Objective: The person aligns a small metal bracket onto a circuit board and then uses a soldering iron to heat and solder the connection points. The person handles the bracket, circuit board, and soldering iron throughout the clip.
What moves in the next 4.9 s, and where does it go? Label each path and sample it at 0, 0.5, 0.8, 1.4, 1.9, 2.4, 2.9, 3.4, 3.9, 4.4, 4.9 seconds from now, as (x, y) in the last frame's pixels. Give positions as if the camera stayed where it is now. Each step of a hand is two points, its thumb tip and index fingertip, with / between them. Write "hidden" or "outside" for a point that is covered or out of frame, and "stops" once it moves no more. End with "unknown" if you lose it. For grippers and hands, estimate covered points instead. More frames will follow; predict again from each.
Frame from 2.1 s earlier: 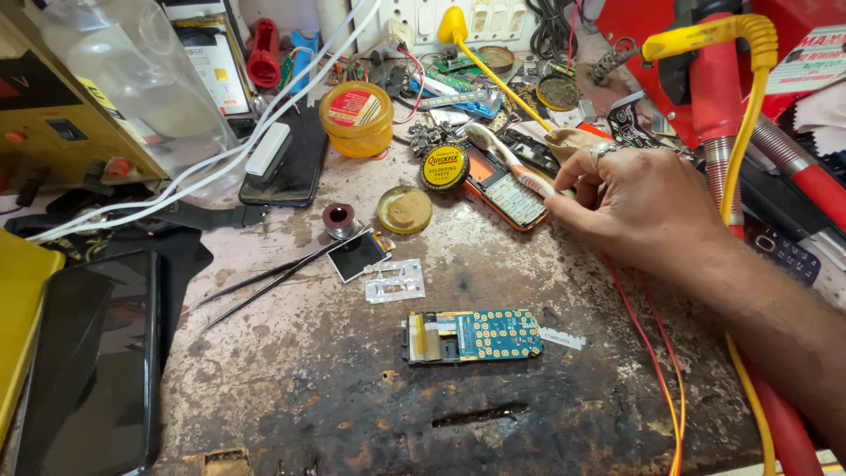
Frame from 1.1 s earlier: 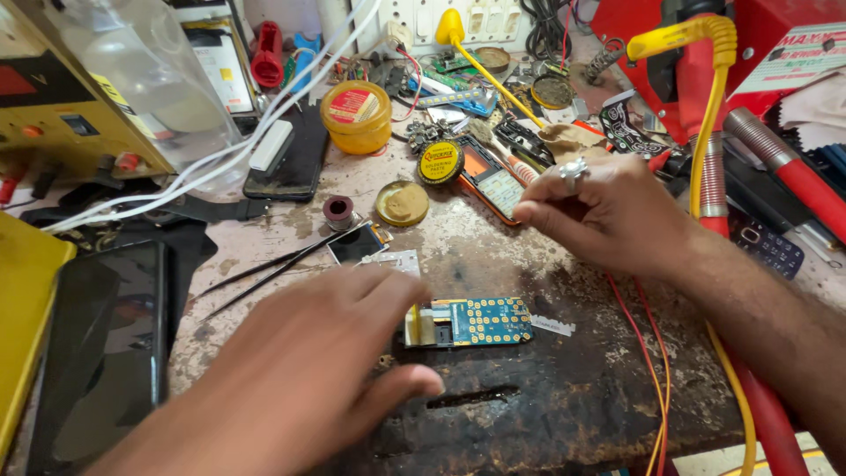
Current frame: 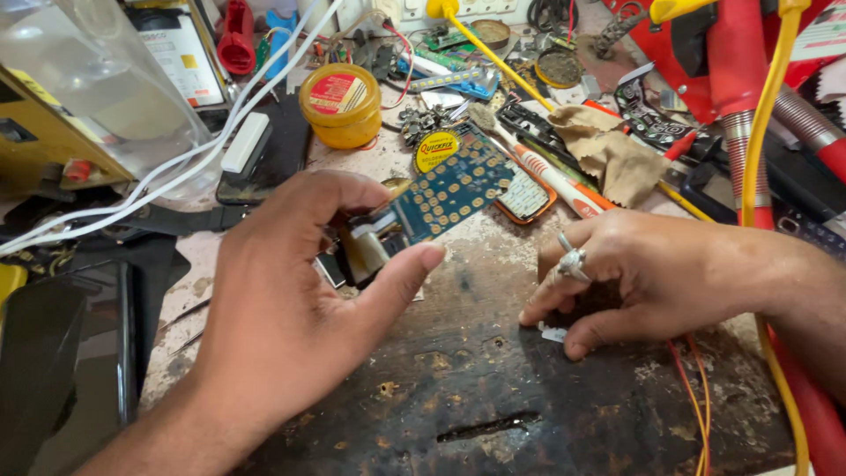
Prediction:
blue phone circuit board: (426, 209) (462, 290) (462, 298) (476, 319) (462, 323) stops
white perforated keypad bracket: (395, 278) (395, 278) (395, 278) (395, 278) (395, 278) (395, 278) (395, 278) (395, 276) (474, 230) (439, 238) (407, 245)
small razor blade: (555, 335) (556, 336) (550, 315) (538, 274) (554, 279) (554, 279) (554, 279) (554, 279) (554, 279) (554, 279) (545, 275)
left hand: (433, 258)/(379, 205) (456, 336)/(418, 270) (458, 342)/(424, 275) (471, 355)/(441, 296) (513, 414)/(524, 405) (402, 334)/(419, 309) (357, 317)/(348, 292) (349, 301)/(342, 297) (452, 263)/(469, 263) (405, 245)/(412, 238) (398, 259)/(393, 234)
right hand: (574, 351)/(534, 320) (566, 358)/(553, 322) (570, 328)/(589, 307) (544, 276)/(542, 262) (528, 223)/(553, 222) (539, 228)/(556, 229) (523, 243)/(522, 216) (523, 246)/(518, 223) (530, 251)/(504, 192) (509, 239)/(503, 225) (562, 288)/(524, 254)

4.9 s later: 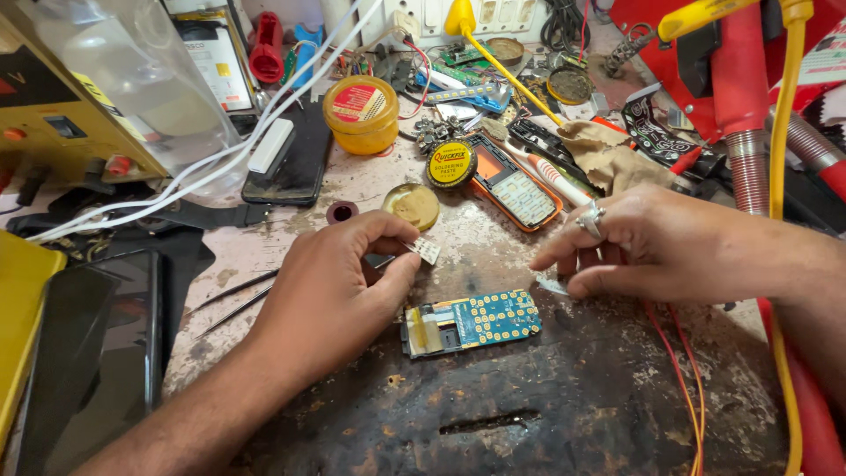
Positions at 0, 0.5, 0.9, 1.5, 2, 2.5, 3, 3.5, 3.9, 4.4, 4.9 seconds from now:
blue phone circuit board: (471, 324) (471, 324) (471, 324) (471, 324) (471, 324) (507, 255) (497, 259) stops
white perforated keypad bracket: (423, 250) (457, 259) (454, 267) (451, 286) (418, 250) (441, 271) (449, 312) (444, 317) (444, 319) (450, 323) (458, 324)
small razor blade: (553, 284) (559, 288) (556, 288) (560, 284) hidden hidden hidden (513, 299) (516, 323) (508, 304) (498, 318)
left hand: (413, 263)/(408, 240) (447, 281)/(439, 202) (449, 280)/(458, 229) (450, 290)/(455, 257) (419, 244)/(442, 225) (439, 276)/(459, 243) (461, 316)/(476, 289) (446, 308)/(450, 301) (444, 320)/(435, 308) (441, 335)/(442, 317) (467, 345)/(466, 312)
right hand: (569, 298)/(533, 265) (583, 304)/(533, 278) (577, 309)/(536, 279) (580, 301)/(549, 262) (537, 307)/(500, 258) (543, 296)/(504, 209) (552, 304)/(539, 289) (546, 313)/(513, 289) (548, 338)/(515, 308) (539, 319)/(525, 300) (524, 327)/(512, 309)

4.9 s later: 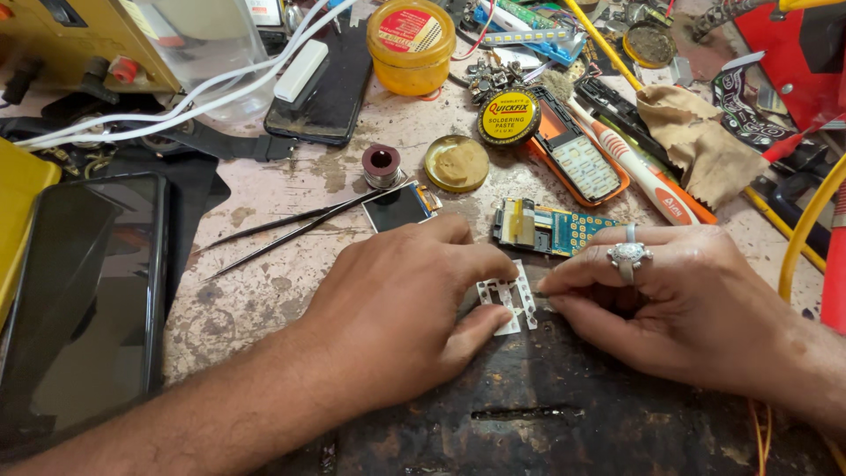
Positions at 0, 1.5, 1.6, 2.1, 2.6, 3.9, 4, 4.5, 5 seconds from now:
small razor blade: (543, 297) (541, 312) (540, 311) (550, 295) (537, 306) (532, 303) (534, 298) (536, 302) (542, 316)
left hand: (504, 322)/(503, 286) (509, 325)/(499, 290) (509, 323)/(499, 289) (515, 324)/(481, 286) (511, 296)/(476, 290) (514, 294)/(478, 288) (511, 295)/(478, 291) (513, 295)/(482, 285) (508, 300)/(477, 292)
right hand: (566, 309)/(555, 289) (569, 319)/(570, 311) (568, 321)/(569, 310) (572, 310)/(560, 280) (565, 317)/(559, 302) (562, 313)/(554, 299) (563, 310)/(555, 296) (563, 315)/(552, 299) (573, 325)/(561, 311)

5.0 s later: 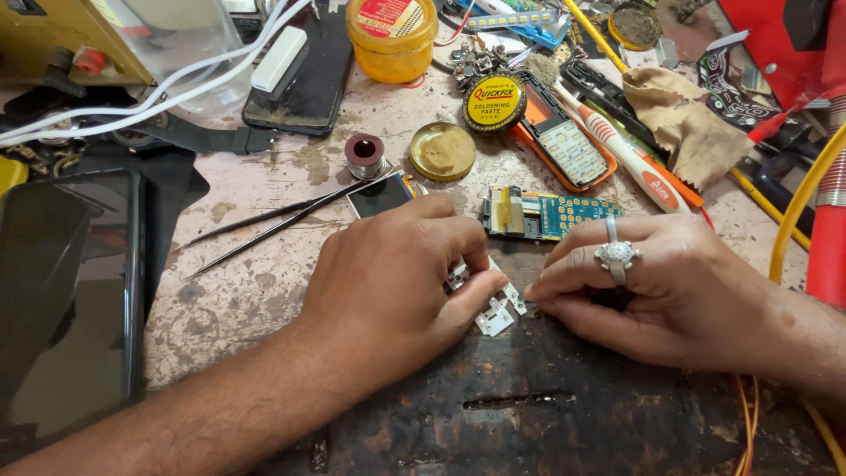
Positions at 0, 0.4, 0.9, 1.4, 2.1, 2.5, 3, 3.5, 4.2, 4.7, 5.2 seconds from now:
small razor blade: (529, 303) hidden hidden hidden hidden (522, 287) (500, 300) (488, 312) (528, 298) (502, 309) (515, 296)
left hand: (495, 288)/(463, 281) (489, 254)/(492, 241) (477, 304)/(476, 278) (473, 303)/(474, 288) (447, 269)/(443, 259) (454, 288)/(457, 255) (459, 292)/(445, 263) (460, 298)/(448, 259) (461, 289)/(454, 246) (466, 311)/(489, 291) (466, 312)/(486, 292)
right hand: (560, 311)/(547, 298) (798, 118)/(787, 104) (547, 321)/(532, 298) (534, 324)/(524, 314) (606, 187)/(603, 145) (548, 297)/(545, 281) (533, 309)/(523, 294) (512, 323)/(510, 314) (550, 307)/(556, 295) (532, 317)/(528, 304) (538, 303)/(538, 293)

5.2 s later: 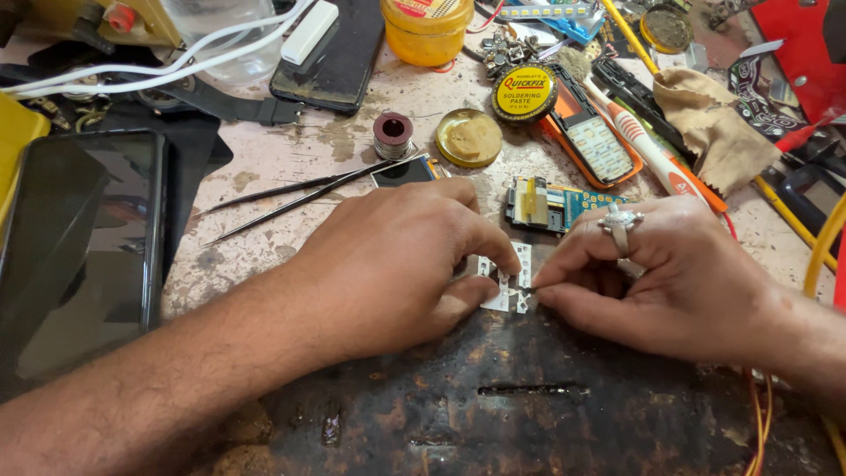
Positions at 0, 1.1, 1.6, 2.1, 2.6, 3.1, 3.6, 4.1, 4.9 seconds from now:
white perforated keypad bracket: (505, 279) (500, 268) (498, 267) (495, 268) stops
small razor blade: (527, 290) hidden hidden hidden hidden hidden hidden (527, 272) (529, 265)
left hand: (481, 300)/(501, 282) (485, 288)/(500, 271) (486, 291)/(504, 274) (500, 296)/(503, 275) (496, 294)/(501, 276) (496, 295)/(503, 273) (496, 292)/(501, 275) (500, 293)/(521, 249) (499, 303)/(482, 263)
right hand: (550, 297)/(551, 288) (554, 305)/(537, 284) (543, 294)/(535, 276) (550, 294)/(538, 277) (544, 308)/(527, 290) (537, 304)/(527, 286) (540, 307)/(526, 288) (552, 280)/(539, 264) (548, 276)/(551, 264)

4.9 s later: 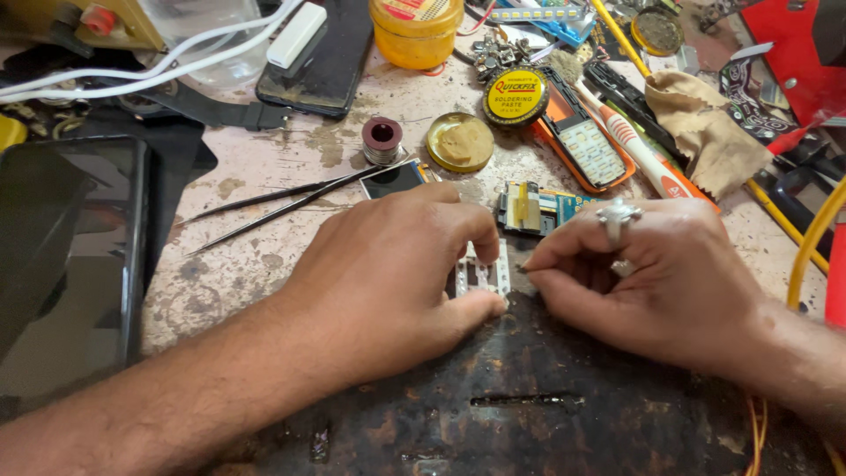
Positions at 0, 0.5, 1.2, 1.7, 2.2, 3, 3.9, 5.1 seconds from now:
blue phone circuit board: (562, 212) (562, 212) (562, 212) (561, 189) (575, 185) stops
white perforated keypad bracket: (482, 274) (478, 279) (488, 318) (506, 299) (509, 295) (507, 284) stops
small razor blade: (522, 270) (520, 269) (528, 265) (531, 254) (534, 244) (516, 265) stops
left hand: (492, 310)/(475, 269) (481, 275)/(471, 258) (461, 306)/(451, 269) (480, 290)/(466, 272) (476, 297)/(477, 277) (484, 283)/(491, 253) stops
right hand: (542, 281)/(544, 269) (545, 282)/(546, 266) (546, 280)/(538, 255) (562, 232)/(575, 220) (559, 252)/(554, 214) (544, 282)/(545, 271) stops

